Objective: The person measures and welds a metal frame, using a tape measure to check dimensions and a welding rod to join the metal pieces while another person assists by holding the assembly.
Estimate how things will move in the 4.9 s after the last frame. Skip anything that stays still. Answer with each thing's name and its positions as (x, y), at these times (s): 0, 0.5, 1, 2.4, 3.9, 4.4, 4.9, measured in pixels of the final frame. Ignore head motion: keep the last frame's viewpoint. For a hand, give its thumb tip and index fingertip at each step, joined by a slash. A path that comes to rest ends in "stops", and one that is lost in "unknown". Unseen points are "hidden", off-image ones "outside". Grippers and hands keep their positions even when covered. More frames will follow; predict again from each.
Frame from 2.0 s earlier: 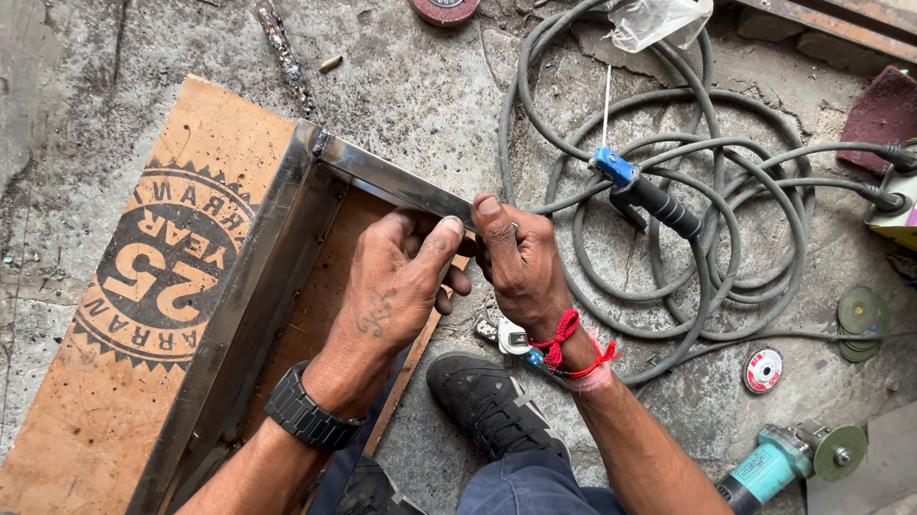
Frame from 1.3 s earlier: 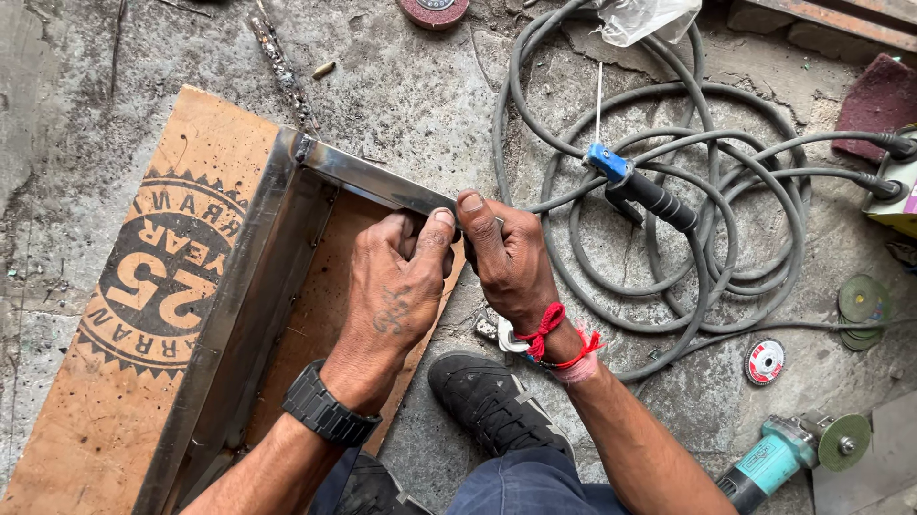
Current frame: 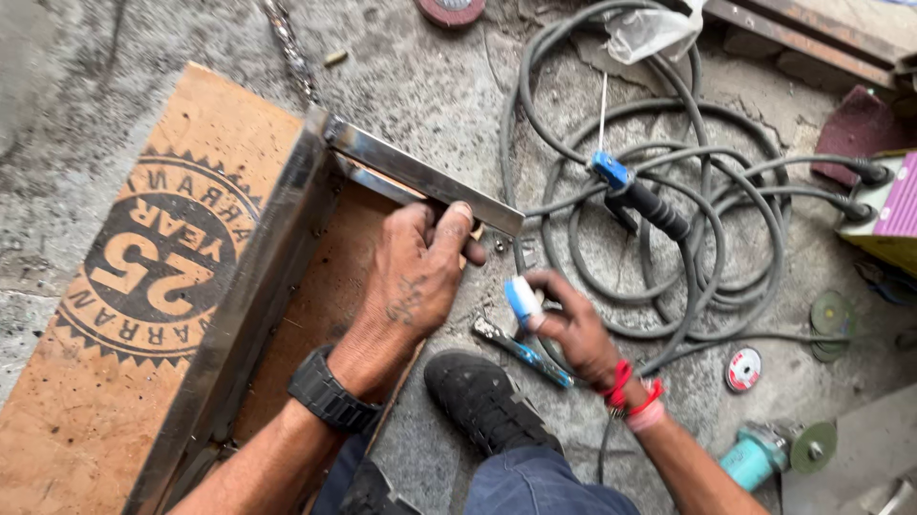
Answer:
square steel tube: (351, 451) (389, 386) (389, 385) (395, 375) (398, 356) (384, 393) (374, 412)
white and blue tape measure: (523, 303) (512, 284) (497, 279) (691, 352) (597, 294) stops
left hand: (464, 205)/(467, 251) (459, 198)/(457, 257) (443, 189)/(468, 242) (465, 238)/(470, 249) (433, 219)/(455, 263) (460, 194)/(465, 261) (470, 196)/(476, 239)
right hand: (520, 324)/(516, 283) (492, 303)/(513, 249) (476, 302)/(496, 240) (649, 336)/(636, 334) (545, 267)/(566, 296) stops

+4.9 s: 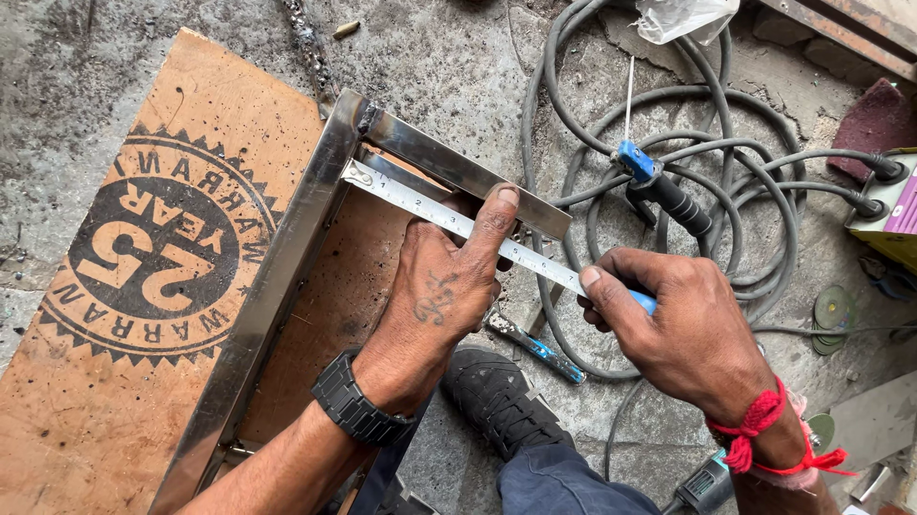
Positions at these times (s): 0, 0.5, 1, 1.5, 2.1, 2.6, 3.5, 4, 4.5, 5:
square steel tube: (408, 426) (434, 360) (417, 398) (389, 464) (385, 468) (387, 462) (398, 438) (409, 381) (405, 398) (404, 395)
white and blue tape measure: (635, 300) (678, 249) (561, 153) (569, 154) (574, 154) (569, 158) (681, 291) (621, 347) stops
left hand: (516, 192)/(514, 237) (474, 211)/(506, 227) (508, 209)/(488, 262) (512, 202)/(481, 252) (501, 199)/(504, 250) (507, 209)/(517, 234) (503, 206)/(500, 253) (532, 228)/(486, 262) (504, 194)/(493, 239) (502, 190)/(499, 256)
right hand: (587, 274)/(604, 303) (679, 201)/(644, 228) (544, 105)/(534, 125) (547, 102)/(537, 125) (543, 101)/(537, 124) (540, 109)/(532, 130) (676, 262)/(659, 274) (489, 374)/(474, 338) (394, 436)/(385, 433) (390, 439)/(369, 429)

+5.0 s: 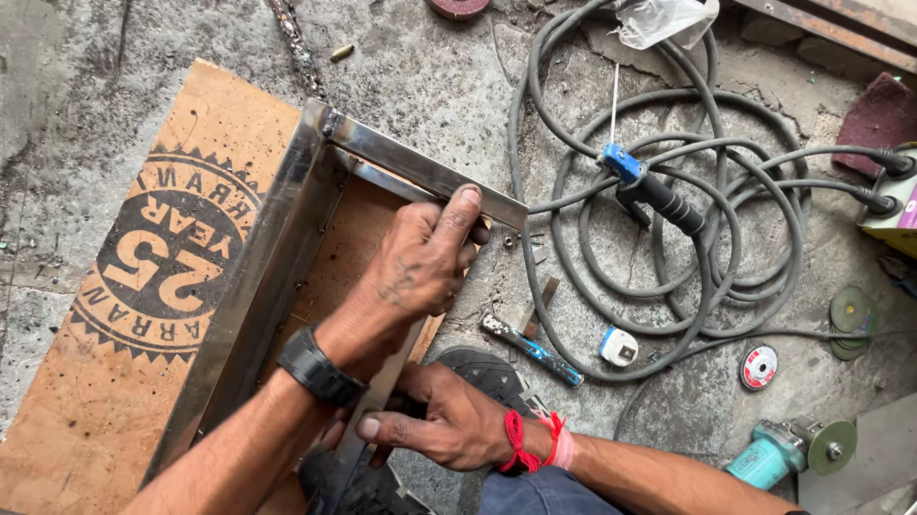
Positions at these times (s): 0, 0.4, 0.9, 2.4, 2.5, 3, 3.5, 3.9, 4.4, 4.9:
welded steel frame: (251, 293) (251, 293) (251, 293) (231, 329) (256, 328) (260, 315) stops
square steel tube: (384, 383) (398, 388) (415, 346) (391, 374) (335, 370) (387, 338) (383, 349) (406, 345) (421, 359) (445, 353)
left hand: (472, 189)/(477, 253) (484, 209)/(473, 263) (449, 285)/(455, 337) (430, 284)/(431, 324) (414, 274)/(421, 313) (410, 270)/(422, 307) (369, 396)/(373, 381) (397, 389)/(394, 374) (389, 486)/(379, 498) (407, 490)/(402, 496)
right hand: (369, 424)/(355, 419) (365, 433)/(379, 421) (502, 274)/(514, 171) (485, 227)/(217, 163) (418, 233)/(327, 143) (544, 280)/(520, 252) (411, 270)/(407, 251) (456, 219)/(427, 220) (501, 166)/(475, 179) (510, 143)/(496, 162)

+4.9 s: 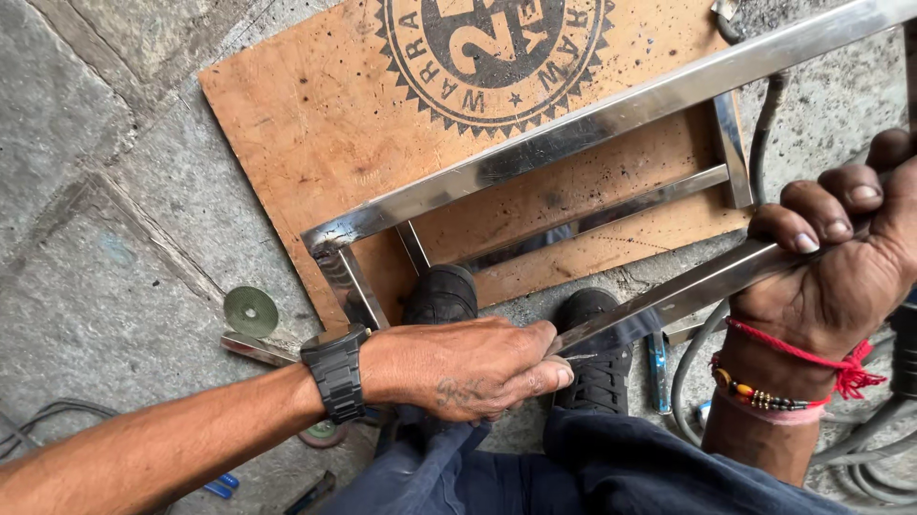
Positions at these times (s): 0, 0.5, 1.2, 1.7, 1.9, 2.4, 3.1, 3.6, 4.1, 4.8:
welded steel frame: (566, 143) (566, 141) (576, 132) (577, 131) (606, 128) (570, 144) (574, 132) (549, 130) (578, 111) (530, 127)
square steel tube: (666, 303) (654, 311) (681, 296) (688, 293) (702, 294) (691, 307) (628, 291) (630, 267) (608, 265) (633, 230)
blue-handled metal hand tool: (658, 369) (658, 369) (658, 369) (658, 369) (658, 369) (658, 369) (658, 369) (656, 366) (654, 363) (653, 344)
left hand: (579, 379)/(529, 375) (446, 416)/(407, 368) (462, 413)/(437, 342) (466, 406)/(442, 379) (438, 340)/(435, 330) (470, 404)/(440, 378) (453, 375)/(440, 354) (612, 300)/(603, 246) (610, 290)/(573, 280) (516, 156)/(559, 64)
right hand: (912, 180)/(883, 186) outside/(898, 184) outside outside outside outside outside/(916, 188) outside/(831, 155) (636, 387)/(664, 374) (641, 359)/(654, 356)

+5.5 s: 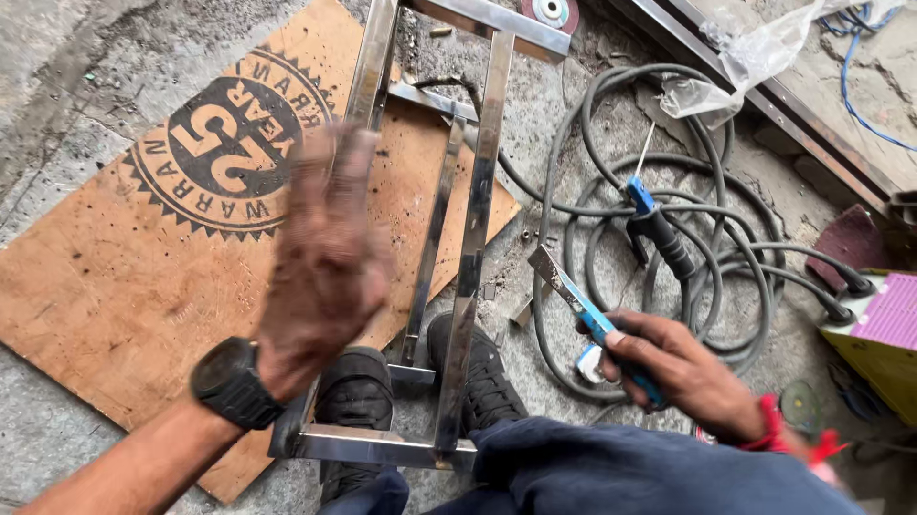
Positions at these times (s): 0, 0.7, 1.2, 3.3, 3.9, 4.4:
welded steel frame: (355, 215) (378, 212) stops
square steel tube: (473, 250) (472, 310) (473, 318) (501, 269) stops
blue-handled metal hand tool: (595, 323) (464, 439) (474, 437) (545, 45) (618, 71) (623, 74)
left hand: (362, 229)/(365, 136) (513, 168)/(505, 223) (513, 175)/(502, 227) (539, 194)/(511, 250) stops
right hand: (614, 340)/(592, 334) outside (500, 483)/(519, 495) (656, 113)/(697, 112) (638, 154)/(637, 186) (667, 153)/(656, 201)

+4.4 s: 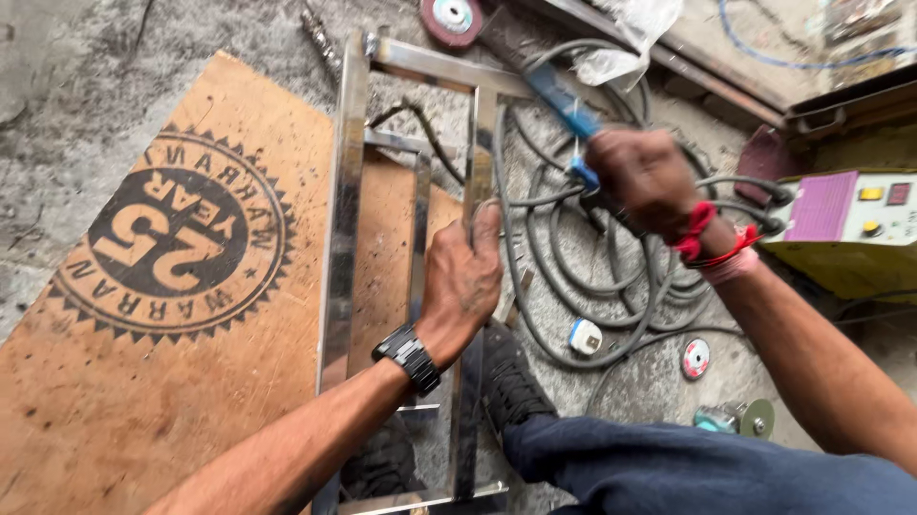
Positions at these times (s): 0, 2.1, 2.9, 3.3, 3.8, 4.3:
square steel tube: (476, 286) (472, 343) (466, 342) (454, 289) (458, 258) (455, 268)
blue-handled metal hand tool: (552, 93) (527, 444) (497, 458) (479, 435) (529, 308) (554, 172)
left hand: (490, 208)/(483, 262) (491, 206)/(489, 225) (489, 207)/(479, 258) (477, 219)/(466, 276) (490, 116)/(492, 142) (496, 177)/(485, 201)
right hand: (602, 143)/(602, 185) (593, 444)/(577, 428) (527, 433)/(531, 467) (527, 409)/(522, 446) (552, 325)/(537, 339) (584, 208)/(567, 235)

